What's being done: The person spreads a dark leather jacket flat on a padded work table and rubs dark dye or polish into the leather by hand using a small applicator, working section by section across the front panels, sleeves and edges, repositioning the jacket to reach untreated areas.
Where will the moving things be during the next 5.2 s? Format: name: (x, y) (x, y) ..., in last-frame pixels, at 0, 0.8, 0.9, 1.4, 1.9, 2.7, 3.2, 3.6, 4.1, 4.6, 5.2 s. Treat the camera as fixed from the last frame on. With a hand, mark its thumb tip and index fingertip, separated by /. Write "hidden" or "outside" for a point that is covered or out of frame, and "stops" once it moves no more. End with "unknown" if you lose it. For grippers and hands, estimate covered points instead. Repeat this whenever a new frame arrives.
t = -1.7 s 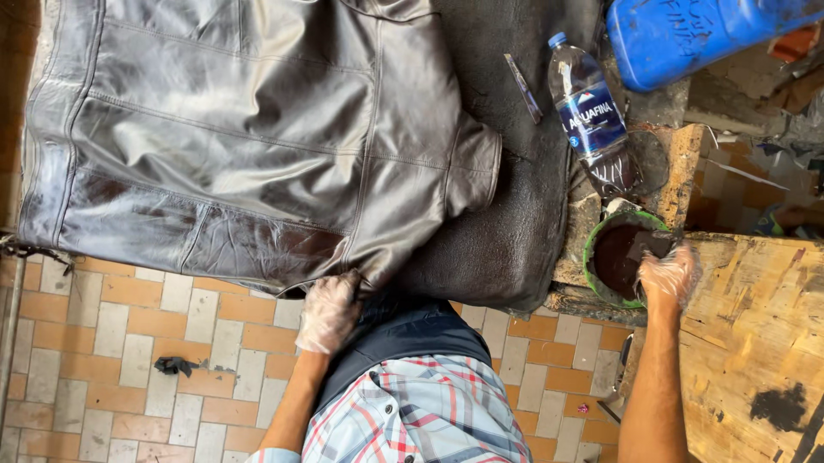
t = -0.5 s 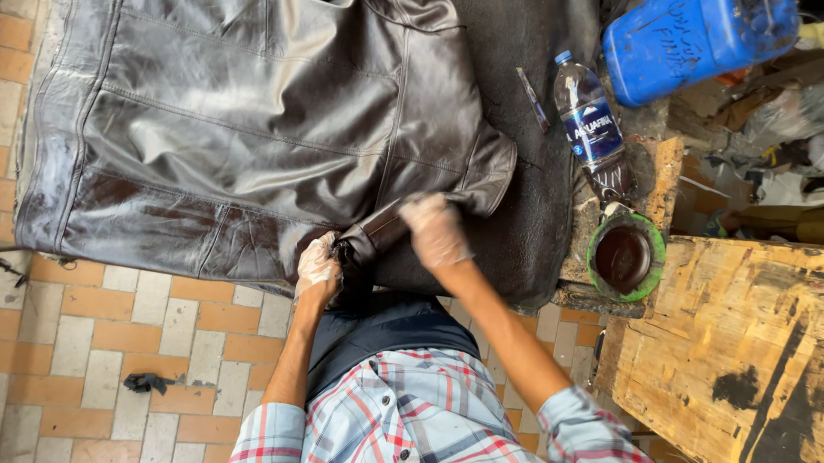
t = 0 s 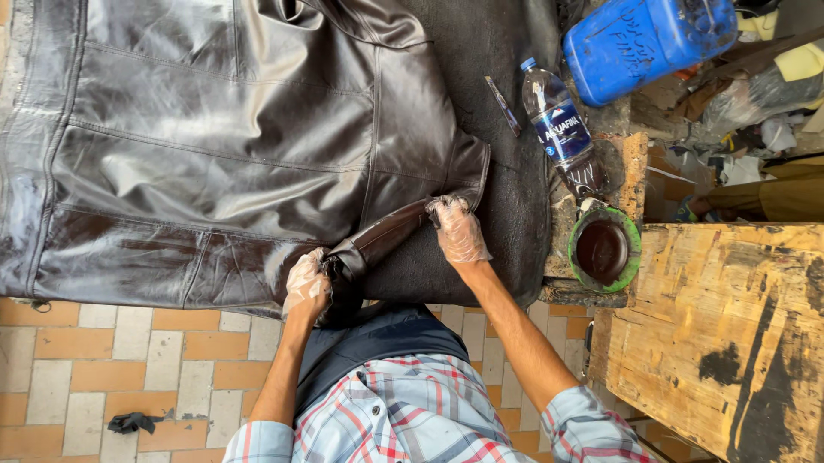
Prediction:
dark brown leather jacket: (257, 152) (255, 152) (249, 158) (250, 157) (249, 168) (259, 170) (297, 175) (308, 173) (296, 171) (305, 165) (309, 170)
small dark applicator sponge: (438, 210) (470, 203) (401, 236) (387, 266) (379, 212) (374, 184) (600, 228) (615, 249) (602, 217) (449, 211) (438, 243)
left hand: (328, 271)/(325, 249) (348, 299)/(352, 282) (356, 310)/(356, 299) (361, 323)/(366, 317) (372, 328)/(375, 320) (379, 320)/(379, 311) (370, 329)/(373, 316) (368, 329)/(372, 319) (387, 321)/(380, 301) (398, 318)/(395, 309) (394, 323)/(394, 313)
right hand: (421, 227)/(417, 216) (463, 209)/(450, 202) (430, 241)/(416, 238) (408, 257)/(395, 256) (389, 215)/(374, 214) (384, 204)/(371, 207) (593, 238)/(590, 217) (610, 259)/(614, 245) (591, 219)/(593, 204) (455, 222)/(435, 215) (439, 253)/(427, 244)

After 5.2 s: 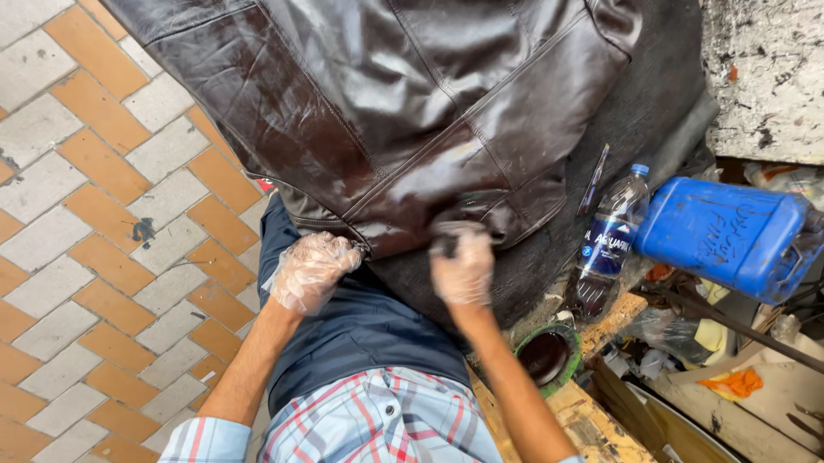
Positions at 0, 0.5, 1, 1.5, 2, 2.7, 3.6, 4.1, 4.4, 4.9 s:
dark brown leather jacket: (406, 58) (403, 49) (394, 53) (398, 58) (391, 49) (363, 13) (352, 8) (349, 14) (353, 23) outside
small dark applicator sponge: (445, 240) (421, 208) (469, 138) (511, 196) (442, 228) (505, 190) (527, 103) (539, 71) (567, 43) (631, 61)
left hand: (338, 271)/(347, 263) (340, 270)/(349, 263) (341, 274)/(351, 262) (342, 274)/(350, 266) (341, 272)/(349, 265) (332, 272)/(344, 266) (319, 286)/(347, 262) (312, 299)/(338, 272) (311, 294)/(338, 266) (317, 209)/(346, 195)
right hand: (436, 249)/(436, 233) (444, 204)/(434, 189) (475, 149)/(465, 137) (508, 203)/(499, 188) (473, 232)/(458, 220) (531, 183)/(529, 164) (529, 125)/(512, 105) (543, 87)/(539, 64) (555, 71)/(558, 51) (612, 69)/(621, 51)

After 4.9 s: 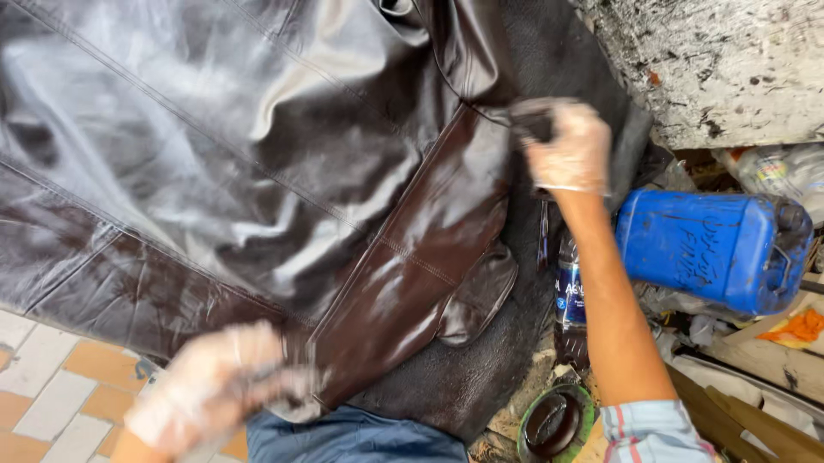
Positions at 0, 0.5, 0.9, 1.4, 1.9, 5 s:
dark brown leather jacket: (238, 154) (220, 182) (200, 179) (194, 182) (203, 183) hidden
small dark applicator sponge: (532, 125) (514, 184) (486, 209) (502, 159) (496, 156) (456, 308)
left hand: (260, 371)/(287, 343) (441, 82)/(471, 68) (422, 79)/(433, 65) (441, 91)/(436, 62) (450, 91)/(447, 65) unknown
right hand: (516, 135)/(519, 118) (504, 176)/(505, 156) (486, 200)/(470, 182) (509, 183)/(494, 164) (501, 181)/(494, 164) (455, 335)/(463, 312)

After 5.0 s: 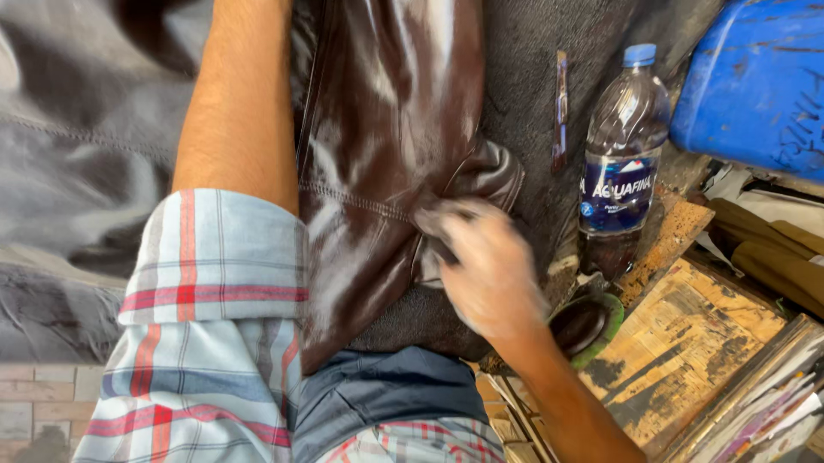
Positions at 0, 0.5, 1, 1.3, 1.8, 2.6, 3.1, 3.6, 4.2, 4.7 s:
dark brown leather jacket: hidden hidden (127, 186) (156, 166) (141, 168) (117, 165) (108, 172) (106, 139) (64, 117) (92, 130)
small dark applicator sponge: (438, 231) (435, 244) (452, 241) (440, 239) (448, 251) (422, 252) (439, 275) (495, 211) (540, 186) (513, 181)
right hand: (441, 264)/(446, 237) (450, 267)/(453, 240) (472, 245)/(446, 224) (474, 253)/(453, 226) (466, 256)/(437, 238) (443, 262)/(416, 242) (450, 290)/(433, 268) (491, 221)/(485, 204) (548, 206)/(539, 190) (525, 184)/(519, 161)

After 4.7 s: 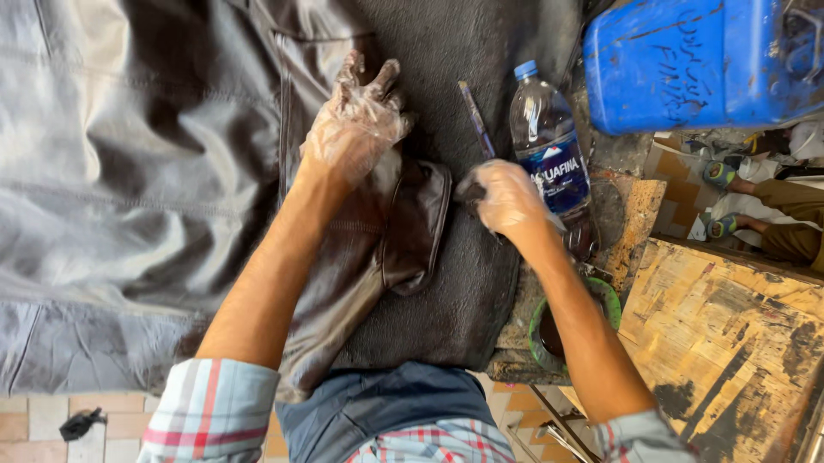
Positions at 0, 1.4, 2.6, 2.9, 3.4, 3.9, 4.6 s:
dark brown leather jacket: (142, 206) (132, 208) (104, 199) (127, 206) (129, 206) (114, 202) (92, 163)
small dark applicator sponge: (470, 193) (453, 196) (441, 147) (428, 185) (454, 200) (480, 198) (470, 230)
left hand: (383, 140)/(405, 119) (325, 192)/(347, 170) (332, 167)/(351, 148) (363, 121)/(369, 111) (362, 118)/(365, 106) (346, 331)/(362, 284) (324, 339)/(333, 300)
right hand: (480, 193)/(470, 176) (456, 198)/(443, 192) (443, 173)/(424, 154) (444, 187)/(419, 177) (461, 208)/(442, 194) (457, 208)/(452, 189) (462, 237)/(455, 226)

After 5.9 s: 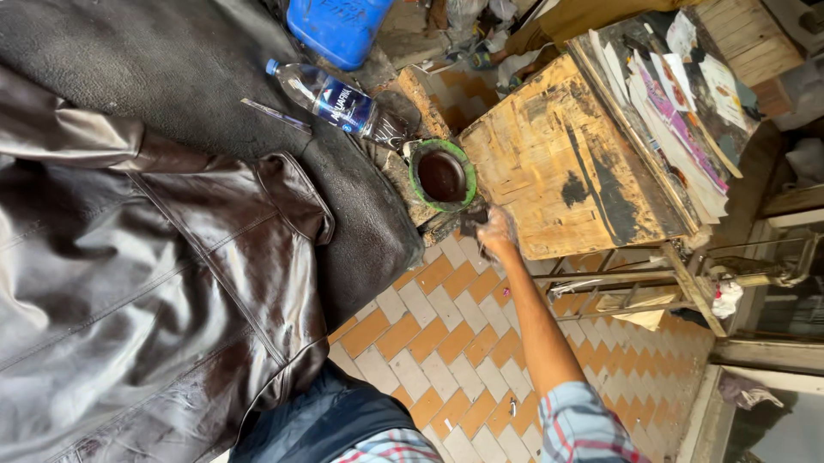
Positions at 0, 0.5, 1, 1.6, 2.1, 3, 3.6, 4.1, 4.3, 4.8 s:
dark brown leather jacket: (90, 309) (64, 326) (28, 351) (38, 343) (20, 353) (8, 341) outside outside outside outside
small dark applicator sponge: (474, 220) (448, 176) (468, 172) (215, 299) (202, 294) outside outside outside outside outside
right hand: (468, 221)/(474, 212) (450, 182)/(449, 174) (459, 172)/(459, 167) (198, 317)/(201, 302) (194, 303)/(179, 295) outside outside outside outside outside

